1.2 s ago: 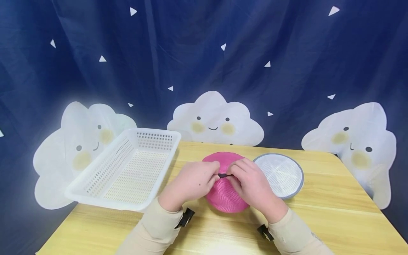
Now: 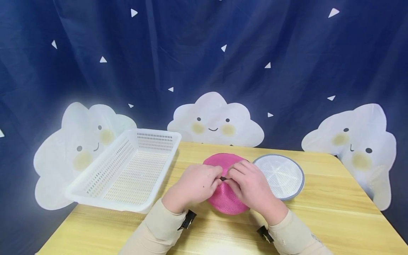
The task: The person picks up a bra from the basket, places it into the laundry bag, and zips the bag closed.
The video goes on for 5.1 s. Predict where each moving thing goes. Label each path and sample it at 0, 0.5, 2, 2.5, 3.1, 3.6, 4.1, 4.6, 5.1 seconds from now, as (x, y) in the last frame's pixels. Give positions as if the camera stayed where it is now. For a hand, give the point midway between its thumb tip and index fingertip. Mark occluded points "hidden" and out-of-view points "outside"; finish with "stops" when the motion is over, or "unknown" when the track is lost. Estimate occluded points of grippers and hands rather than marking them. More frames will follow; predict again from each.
left hand: (217, 181) (211, 180) (216, 183) (218, 185) (214, 182) (209, 178) (213, 180) (218, 183) (215, 180)

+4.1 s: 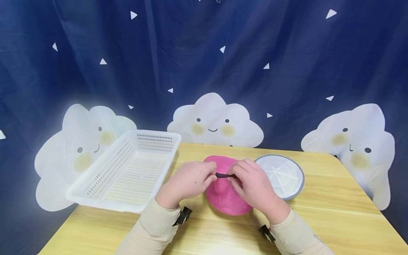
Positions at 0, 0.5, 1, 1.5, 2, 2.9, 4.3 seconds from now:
pink mesh laundry bag: (228, 186) (228, 187) (228, 187) (228, 187) (229, 186) (227, 187) (214, 172)
left hand: (213, 180) (218, 183) (216, 181) (211, 177) (208, 173) (213, 169) (200, 152)
right hand: (228, 177) (225, 181) (227, 179) (228, 179) (227, 179) (220, 187) (234, 165)

